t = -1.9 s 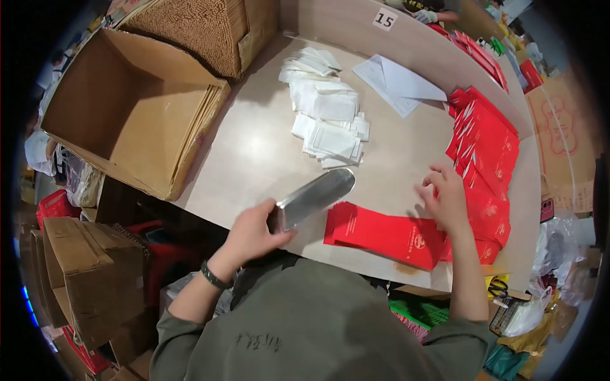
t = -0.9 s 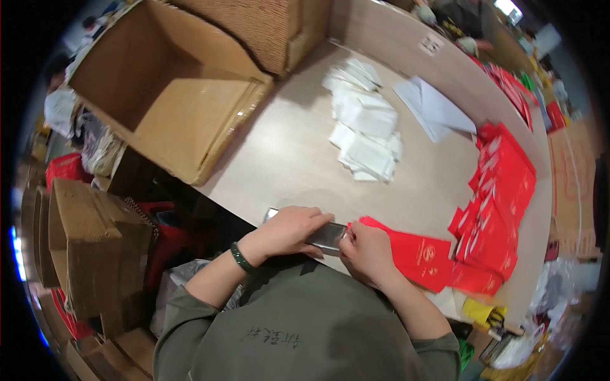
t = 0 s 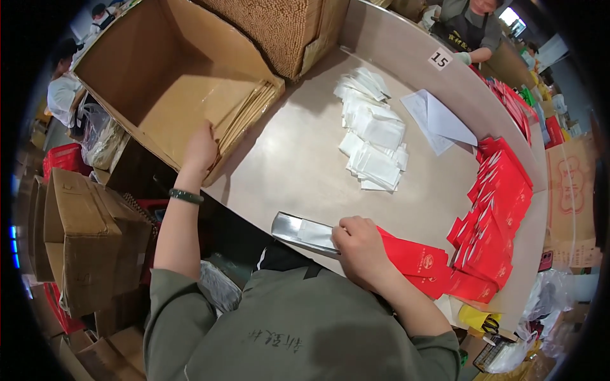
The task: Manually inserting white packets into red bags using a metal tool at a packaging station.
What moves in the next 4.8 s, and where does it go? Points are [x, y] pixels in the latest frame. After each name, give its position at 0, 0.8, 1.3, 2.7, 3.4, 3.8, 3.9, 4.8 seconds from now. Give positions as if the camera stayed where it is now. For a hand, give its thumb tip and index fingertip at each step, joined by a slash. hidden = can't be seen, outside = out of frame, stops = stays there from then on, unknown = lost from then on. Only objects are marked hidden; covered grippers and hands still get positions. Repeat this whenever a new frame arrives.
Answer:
metal scoop tool: [309, 233] [309, 233] [309, 233] [329, 240] [319, 234] stops
red paper sleeve: hidden hidden hidden [428, 265] [406, 270] [406, 270] [406, 270] [408, 262]
white packet: hidden hidden hidden hidden hidden [372, 182] [324, 221] [329, 234]
pair of wooden chopsticks: [236, 118] [304, 230] hidden hidden hidden hidden hidden hidden
pair of wooden chopsticks: hidden hidden hidden hidden hidden [240, 119] [235, 115] [315, 234]
left hand: [217, 133]/[211, 133] [267, 223]/[271, 219] [342, 241]/[342, 225] [295, 258]/[306, 223] [264, 166]/[259, 145] [222, 145]/[217, 143] [219, 142]/[214, 137] [290, 230]/[290, 226]
right hand: [338, 242]/[340, 237] [344, 264]/[356, 252] [346, 257]/[351, 238] [365, 247]/[369, 248] [385, 194]/[385, 190] [379, 190]/[382, 189] [348, 222]/[352, 220] [343, 263]/[354, 251]

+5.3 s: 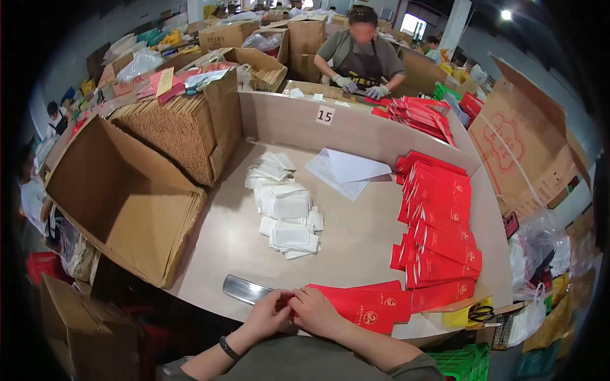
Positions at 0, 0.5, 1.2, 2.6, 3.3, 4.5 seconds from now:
metal scoop tool: [255, 293] [252, 263] [281, 298] [255, 297] stops
red paper sleeve: [351, 308] [443, 252] hidden hidden hidden hidden
red paper sleeve: hidden [354, 303] [361, 305] [328, 308] [328, 308] [339, 308]
white packet: hidden hidden hidden hidden [286, 247] [272, 298]
pair of wooden chopsticks: hidden hidden hidden hidden [184, 229] [267, 295]
left hand: [288, 310]/[286, 296] [255, 303]/[239, 290] [263, 323]/[256, 299] [188, 243]/[181, 237] [174, 254]/[171, 250] [254, 296]/[254, 287]
right hand: [292, 318]/[292, 304] [364, 266]/[372, 261] [308, 302]/[321, 303] [320, 257]/[317, 245] [294, 257]/[298, 260] [292, 323]/[298, 305]

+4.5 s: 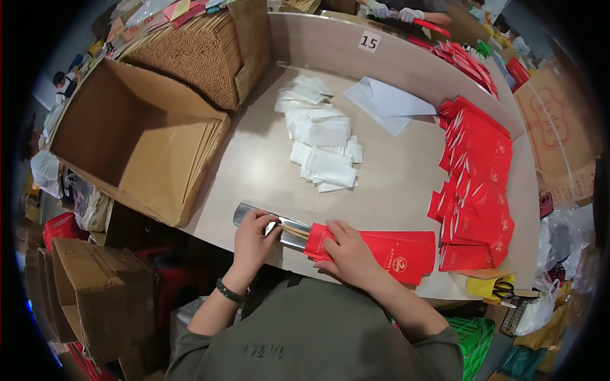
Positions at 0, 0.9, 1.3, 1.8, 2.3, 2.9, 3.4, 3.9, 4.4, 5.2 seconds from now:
metal scoop tool: [281, 231] [305, 228] [306, 231] [284, 253] [269, 246] [269, 246] [269, 246] [269, 246] [294, 214] [301, 242]
red paper sleeve: [374, 255] [486, 207] hidden hidden hidden hidden hidden hidden hidden hidden
red paper sleeve: hidden [379, 248] [388, 255] [379, 252] [366, 255] [366, 255] [373, 251] [379, 263] hidden hidden
white packet: hidden hidden hidden hidden [348, 184] [298, 225] [290, 244] hidden hidden hidden
pair of wooden chopsticks: hidden hidden hidden hidden [209, 158] [216, 190] [278, 250] hidden hidden hidden
left hand: [280, 231]/[281, 222] [289, 265]/[287, 247] [291, 267]/[287, 247] [287, 266]/[289, 235] [201, 181]/[193, 178] [208, 212]/[208, 208] [250, 247]/[248, 243] [304, 244]/[307, 236] [279, 240]/[267, 229] [290, 262]/[286, 232]
right hand: [318, 266]/[327, 246] [410, 225]/[418, 204] [328, 260]/[342, 252] [321, 250]/[330, 250] [357, 183]/[359, 178] [323, 222]/[324, 218] [322, 269]/[327, 252] [312, 259]/[314, 243] [376, 228]/[381, 223] [334, 248]/[343, 250]

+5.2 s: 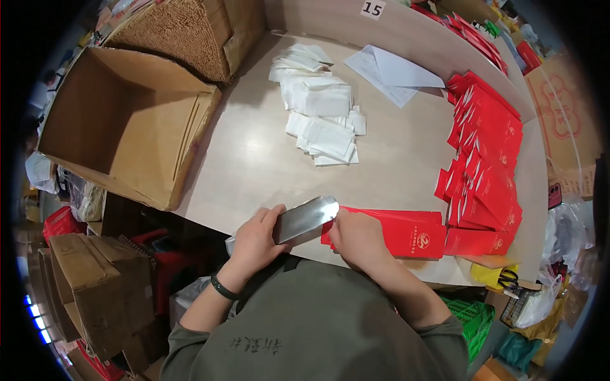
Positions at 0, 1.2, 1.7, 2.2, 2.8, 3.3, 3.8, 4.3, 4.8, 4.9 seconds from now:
metal scoop tool: [295, 222] [265, 225] [265, 225] [265, 225] [358, 252] [296, 222] [274, 228] stops
red paper sleeve: hidden hidden hidden hidden [388, 227] [392, 238] [382, 233] [342, 244] stops
white packet: hidden [283, 221] [296, 226] hidden hidden hidden hidden hidden hidden hidden
white packet: hidden hidden hidden hidden hidden hidden hidden [345, 154] [296, 213] [292, 221]
pair of wooden chopsticks: hidden [169, 118] [284, 225] hidden hidden hidden hidden hidden hidden hidden
pair of wooden chopsticks: hidden hidden hidden hidden hidden hidden hidden hidden [196, 136] [183, 137]
left hand: [286, 242]/[281, 210] [170, 155]/[170, 159] [262, 228]/[262, 224] [319, 234]/[314, 208] [330, 274]/[327, 249] [286, 244]/[275, 212] [268, 269]/[264, 252] [174, 171]/[172, 165] [179, 163]/[178, 162] [169, 165]/[169, 161]
right hand: [332, 226]/[341, 228] [308, 230]/[310, 225] [319, 249]/[326, 233] [325, 241]/[325, 224] [367, 240]/[366, 216] [333, 224]/[346, 229] [341, 214]/[347, 214] [352, 157]/[357, 153] [322, 215]/[328, 212] [316, 231]/[321, 227]

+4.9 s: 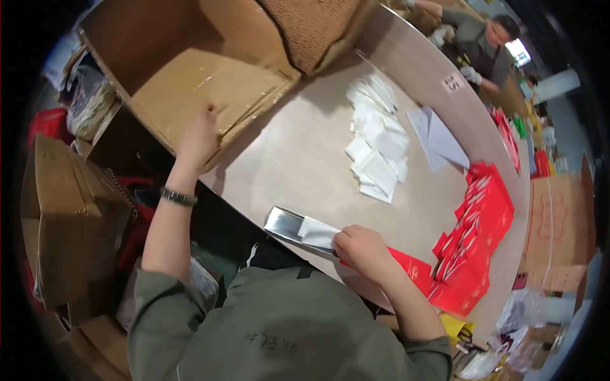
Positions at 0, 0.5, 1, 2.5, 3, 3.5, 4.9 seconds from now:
metal scoop tool: [306, 233] [306, 233] [306, 233] [307, 234] [309, 231] [309, 231] [336, 219]
red paper sleeve: hidden hidden hidden [392, 267] [383, 264] [395, 271] [478, 272]
white packet: hidden hidden hidden hidden [375, 193] [315, 234] hidden
pair of wooden chopsticks: [242, 103] [305, 231] hidden hidden hidden hidden hidden
pair of wooden chopsticks: hidden hidden hidden hidden [262, 114] [249, 90] hidden
left hand: [213, 122]/[213, 118] [275, 224]/[274, 219] [332, 242]/[335, 227] [317, 252]/[334, 224] [241, 137]/[234, 135] [230, 122]/[228, 121] [315, 254]/[310, 230]
right hand: [338, 249]/[344, 248] [339, 265]/[350, 254] [330, 258]/[338, 243] [340, 244]/[344, 245] [385, 192]/[387, 190] [330, 248]/[336, 246] [422, 247]/[429, 248]

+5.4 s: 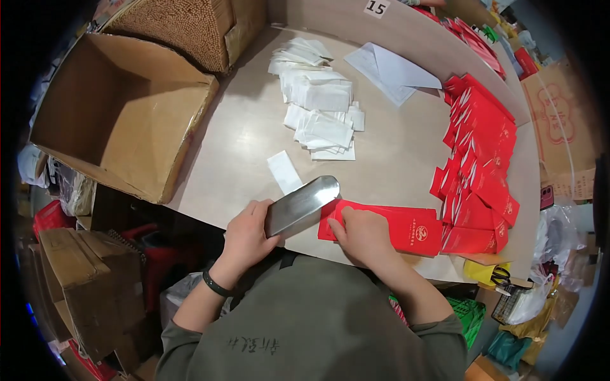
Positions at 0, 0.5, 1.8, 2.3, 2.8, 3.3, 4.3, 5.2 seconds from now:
metal scoop tool: [298, 207] [293, 222] [279, 218] stops
white packet: [285, 172] [285, 172] [285, 172] [285, 172] [285, 172] [285, 172] [285, 172] [316, 214]
pair of wooden chopsticks: hidden hidden [181, 117] outside outside [183, 19] [166, 162] [297, 211]
left hand: [276, 233]/[270, 205] [273, 204]/[270, 179] [186, 156]/[169, 148] [180, 9]/[169, 19] outside outside [156, 186]/[172, 190] [284, 213]/[283, 202]
right hand: [333, 221]/[348, 226] [333, 213]/[343, 216] [314, 237]/[316, 220] [310, 234]/[311, 217] [317, 231]/[324, 221] [321, 235]/[327, 225] [327, 238]/[333, 223] [327, 243]/[335, 226]

